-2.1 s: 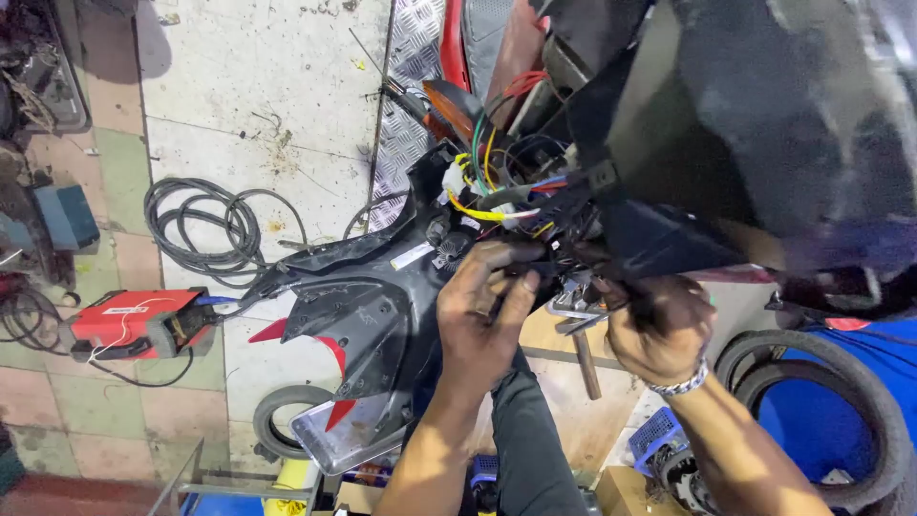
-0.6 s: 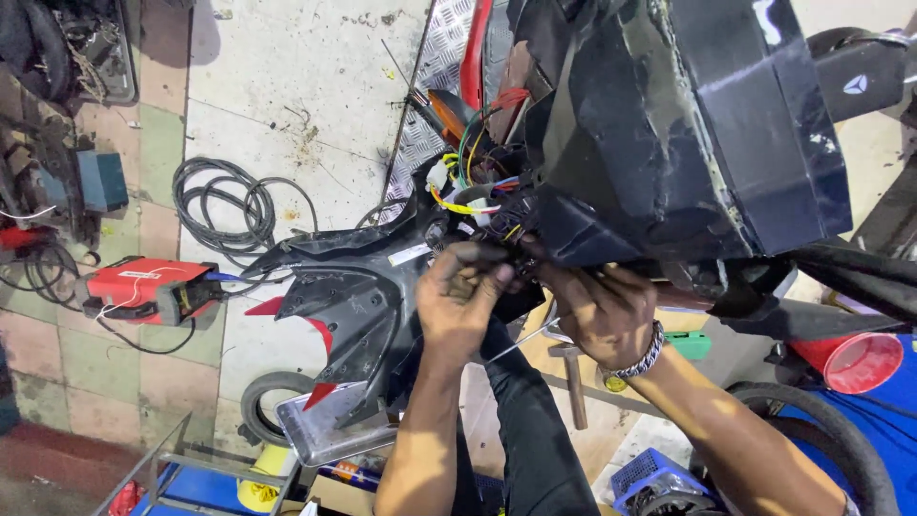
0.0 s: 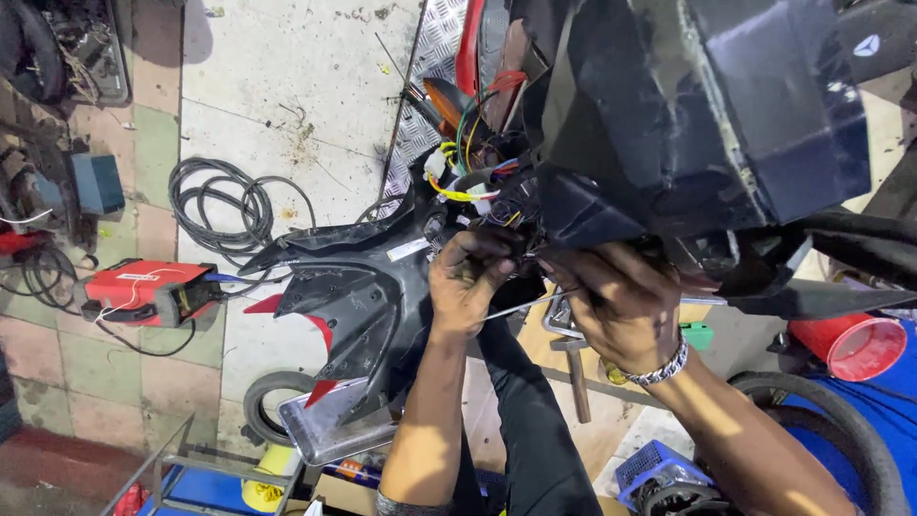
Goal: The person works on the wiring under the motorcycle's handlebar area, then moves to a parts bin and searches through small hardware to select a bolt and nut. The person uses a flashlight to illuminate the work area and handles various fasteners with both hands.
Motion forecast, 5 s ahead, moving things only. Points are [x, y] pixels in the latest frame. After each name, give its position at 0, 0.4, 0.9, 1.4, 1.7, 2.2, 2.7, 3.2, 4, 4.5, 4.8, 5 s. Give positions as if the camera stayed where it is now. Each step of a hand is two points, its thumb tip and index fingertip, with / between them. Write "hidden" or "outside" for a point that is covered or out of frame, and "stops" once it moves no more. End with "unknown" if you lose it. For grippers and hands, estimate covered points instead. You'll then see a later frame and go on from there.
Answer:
thin metal pick tool: [519, 307] [529, 344] [522, 337] [513, 325] [518, 298] [509, 243] [499, 233] [505, 227] [507, 227] [506, 224] [520, 230] [518, 238]
wiring harness with connectors: [519, 252] [518, 249] [510, 249] [509, 245] [511, 244] [509, 236] [504, 240] [510, 238] [513, 239] [511, 237] [514, 239] [515, 245]
left hand: [514, 259]/[505, 253] [507, 260]/[498, 247] [501, 251]/[490, 256] [507, 245]/[491, 247] [497, 247]/[484, 242] [490, 243]/[477, 228] [490, 240]/[479, 213] [497, 231]/[489, 212] [501, 226]/[490, 209] [497, 233]/[486, 217] [498, 237]/[491, 223] [504, 247]/[492, 235]
right hand: [553, 254]/[548, 257] [565, 278]/[543, 266] [537, 283]/[530, 259] [549, 284]/[528, 266] [554, 266]/[564, 265] [554, 264]/[566, 257] [551, 258]/[557, 248] [548, 252]/[552, 240] [552, 251]/[552, 247] [542, 246]/[544, 244] [551, 251]/[555, 249] [555, 255]/[563, 254]

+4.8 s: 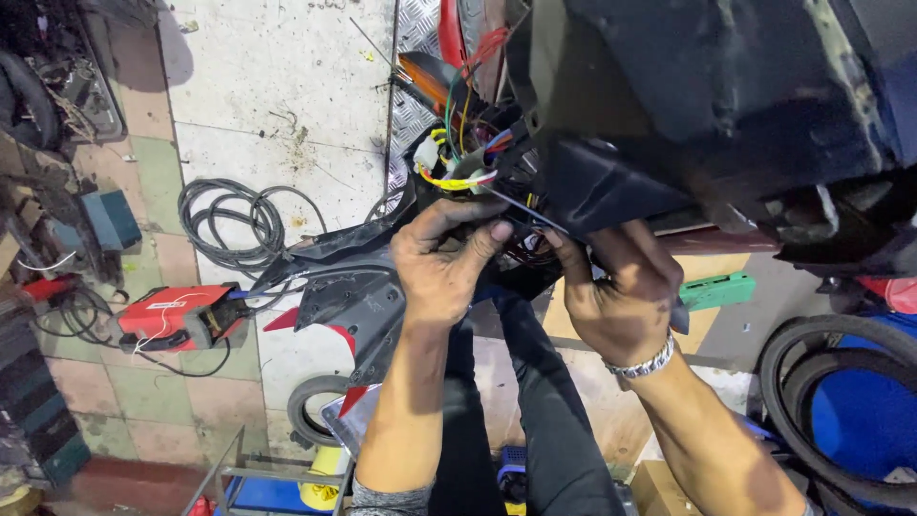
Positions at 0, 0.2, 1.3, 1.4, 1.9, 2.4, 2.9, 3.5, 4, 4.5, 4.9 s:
thin metal pick tool: [527, 211] [527, 219] [543, 235] [538, 234] [626, 407] [625, 322] [625, 232] [619, 231] [638, 216] [641, 210] [640, 235]
wiring harness with connectors: [521, 222] [524, 228] [519, 228] [515, 227] [507, 227] [507, 227] [502, 230] [515, 230] [479, 246] [547, 233] [527, 300]
left hand: [503, 223]/[494, 208] [511, 233]/[497, 221] [507, 248]/[482, 219] [508, 249]/[483, 216] [352, 276]/[340, 268] [407, 233]/[393, 210] [399, 218]/[387, 193] [411, 246]/[389, 195] [344, 259]/[331, 229] [569, 252]/[549, 199] [520, 357]/[495, 315]
right hand: [565, 229]/[570, 227] [571, 232]/[580, 231] [556, 226]/[553, 231] [554, 224]/[550, 228] [599, 341]/[559, 322] [580, 260]/[573, 217] [577, 241]/[583, 223] [564, 237]/[576, 239] [594, 230]/[592, 249] [589, 244]/[590, 238] [575, 251]/[577, 255]

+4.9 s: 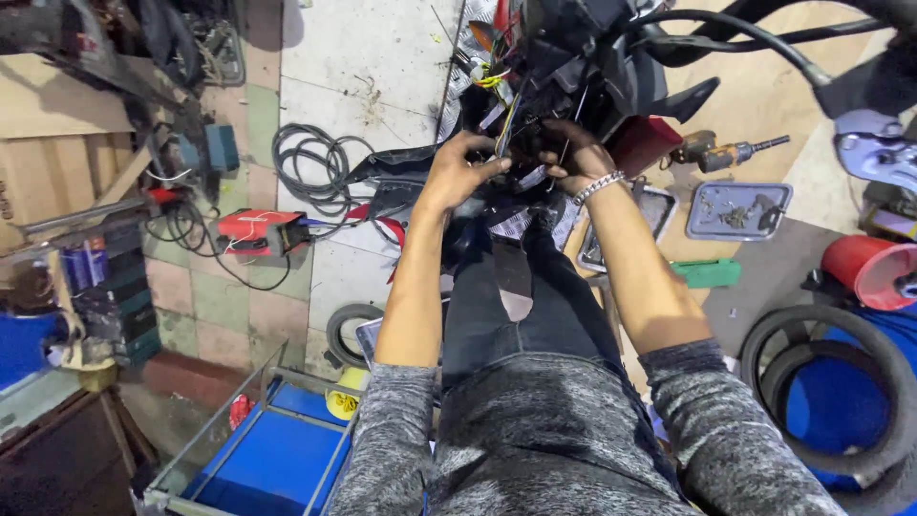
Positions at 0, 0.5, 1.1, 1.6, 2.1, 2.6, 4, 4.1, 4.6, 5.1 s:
thin metal pick tool: [577, 115] [575, 108] [572, 110] [577, 112] [568, 120] [568, 120] [565, 124] [565, 125] [561, 128] [561, 140]
wiring harness with connectors: [516, 143] [525, 135] [529, 137] [532, 138] [527, 141] [526, 137] [527, 134] [527, 135] [532, 132] [523, 143]
left hand: [508, 166]/[498, 148] [510, 135]/[500, 126] [525, 134]/[514, 133] [523, 131]/[516, 131] [523, 141]/[516, 138] [509, 134]/[506, 132] [513, 138]/[502, 124] [513, 136]/[503, 126] [524, 137]/[517, 130] [503, 151]/[487, 119]
right hand: [543, 120]/[546, 127] [539, 124]/[543, 132] [533, 120]/[541, 130] [542, 120]/[548, 135] [535, 119]/[539, 133] [539, 118]/[540, 134] [531, 131]/[536, 132] [532, 131]/[538, 132] [534, 124]/[537, 131] [537, 151]/[535, 156]

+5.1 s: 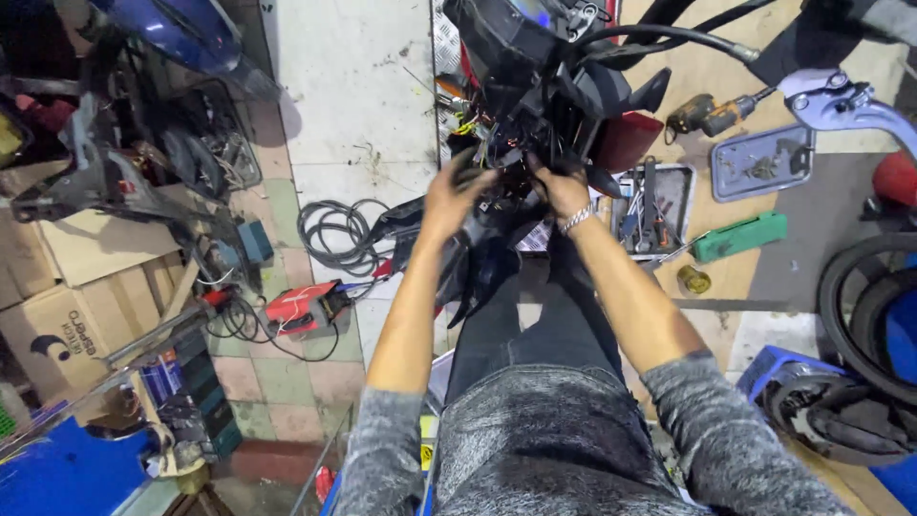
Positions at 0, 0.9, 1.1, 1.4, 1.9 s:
black and red front fairing: [447, 251] [422, 287] [430, 315] [463, 330] [477, 271]
wiring harness with connectors: [512, 161] [509, 142] stops
left hand: [495, 174]/[473, 149] [429, 309]/[423, 302] [435, 317]/[430, 307] [473, 309]/[465, 302] [495, 235]/[489, 208]
right hand: [530, 162]/[530, 167] [477, 317]/[481, 272] [487, 319]/[503, 270] [516, 289]/[553, 253] [541, 260]/[580, 230]

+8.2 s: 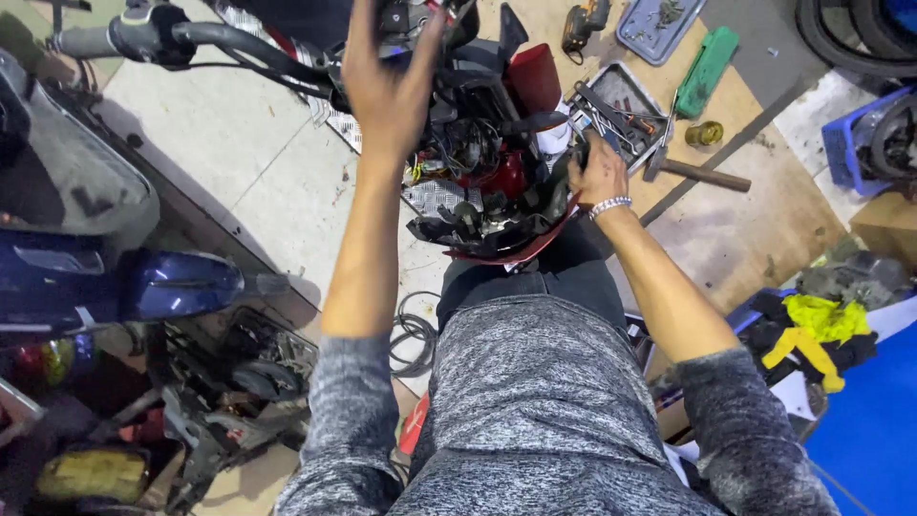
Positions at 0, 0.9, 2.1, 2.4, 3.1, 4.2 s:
black and red front fairing: [502, 232] [489, 210] [479, 210] [463, 215] [466, 209] [515, 256]
right hand: [575, 159]/[584, 132] [553, 140]/[563, 124] [547, 141]/[558, 114] [548, 140]/[559, 134] [552, 139]/[569, 135] [584, 195]/[589, 175]

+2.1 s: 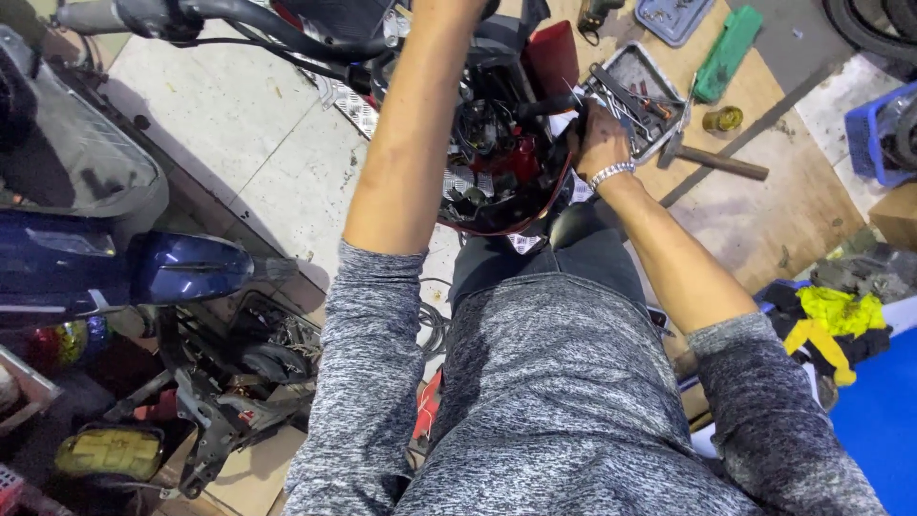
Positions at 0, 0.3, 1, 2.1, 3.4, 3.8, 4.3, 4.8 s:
black and red front fairing: [504, 204] [488, 209] [490, 202] [542, 253] [608, 244] stops
wiring harness with connectors: [484, 129] [484, 129] [484, 129] [484, 129] [521, 152] [528, 161] [524, 148] [527, 146]
right hand: [572, 132]/[584, 105] [573, 132]/[585, 126] [577, 131]/[594, 127] [609, 190]/[615, 169] [660, 179]/[674, 147] [532, 150]/[542, 146] [532, 152]/[532, 164] [532, 156]/[537, 166]

